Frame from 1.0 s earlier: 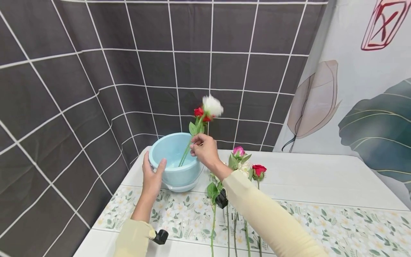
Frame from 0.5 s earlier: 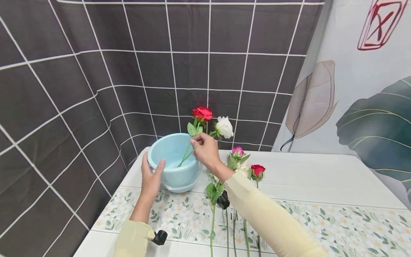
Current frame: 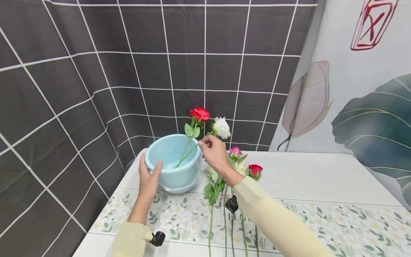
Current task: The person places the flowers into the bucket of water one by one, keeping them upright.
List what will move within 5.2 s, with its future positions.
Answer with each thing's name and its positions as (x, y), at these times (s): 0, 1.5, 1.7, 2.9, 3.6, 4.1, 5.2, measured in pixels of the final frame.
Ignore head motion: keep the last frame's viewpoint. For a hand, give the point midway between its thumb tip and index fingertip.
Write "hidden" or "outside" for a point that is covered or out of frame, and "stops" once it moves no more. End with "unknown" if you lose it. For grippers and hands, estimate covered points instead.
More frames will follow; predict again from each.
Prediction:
red rose with bare stem: (256, 178) (256, 178) (256, 178) (256, 178) (256, 178) (256, 178) (257, 202)
right hand: (202, 143) (235, 151) (237, 154) (251, 173) (255, 192) (258, 207) (266, 217)

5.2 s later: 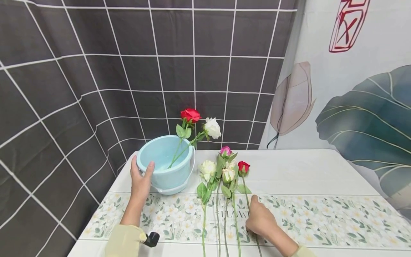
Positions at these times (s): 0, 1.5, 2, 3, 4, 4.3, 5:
red rose with bare stem: (247, 197) (254, 174) (246, 162) (243, 145) (233, 136) (230, 133) (219, 124)
right hand: (257, 212) (256, 193) (248, 182) (240, 166) (229, 154) (225, 149) (214, 142)

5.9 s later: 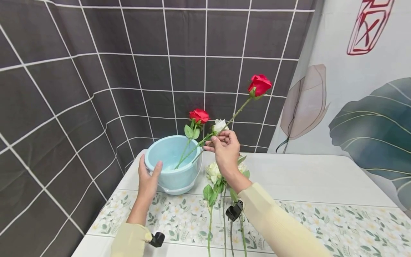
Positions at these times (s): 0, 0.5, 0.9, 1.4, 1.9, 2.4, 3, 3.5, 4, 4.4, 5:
red rose with bare stem: (233, 119) (222, 118) (210, 118) (201, 122) (194, 126) (200, 144) (198, 147) stops
right hand: (218, 136) (208, 138) (200, 141) (194, 147) (190, 150) (186, 155) (196, 155) (213, 161) (230, 172) (240, 178) (245, 194)

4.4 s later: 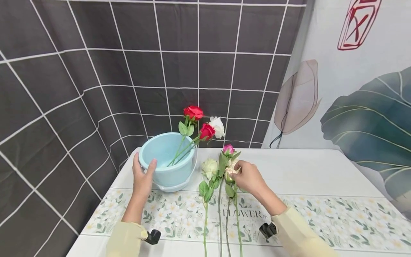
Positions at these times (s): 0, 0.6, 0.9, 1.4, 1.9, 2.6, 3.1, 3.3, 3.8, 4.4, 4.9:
large cream rose with leaves: (236, 200) (236, 200) (236, 200) (236, 200) (236, 199) (239, 198) (240, 191) (242, 186) (247, 176) (252, 165) (256, 158)
right hand: (235, 174) (240, 189) (240, 198) (240, 211) (241, 219) (248, 218) (250, 211) (251, 208) (250, 200) (252, 192) (253, 186)

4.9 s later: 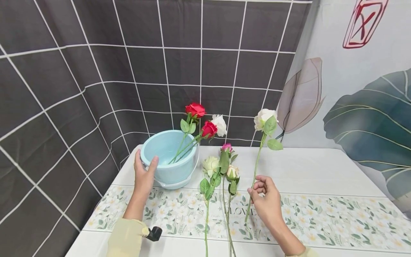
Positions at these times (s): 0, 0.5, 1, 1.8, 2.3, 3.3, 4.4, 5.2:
large cream rose with leaves: (258, 156) (259, 152) (259, 145) (255, 131) (252, 119) (239, 104) (217, 96) (207, 108)
right hand: (255, 184) (255, 179) (252, 172) (246, 158) (240, 145) (223, 132) (200, 127) (192, 136)

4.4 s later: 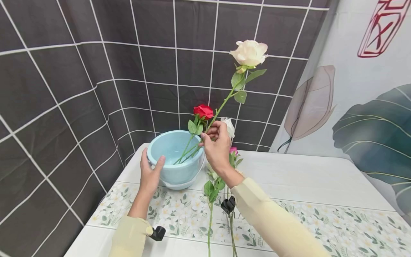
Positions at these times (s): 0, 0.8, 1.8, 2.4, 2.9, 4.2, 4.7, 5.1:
large cream rose with leaves: (227, 99) (216, 111) (201, 134) stops
right hand: (208, 129) (200, 137) (188, 153) (197, 157) (214, 166) (238, 201) (233, 213) (234, 213)

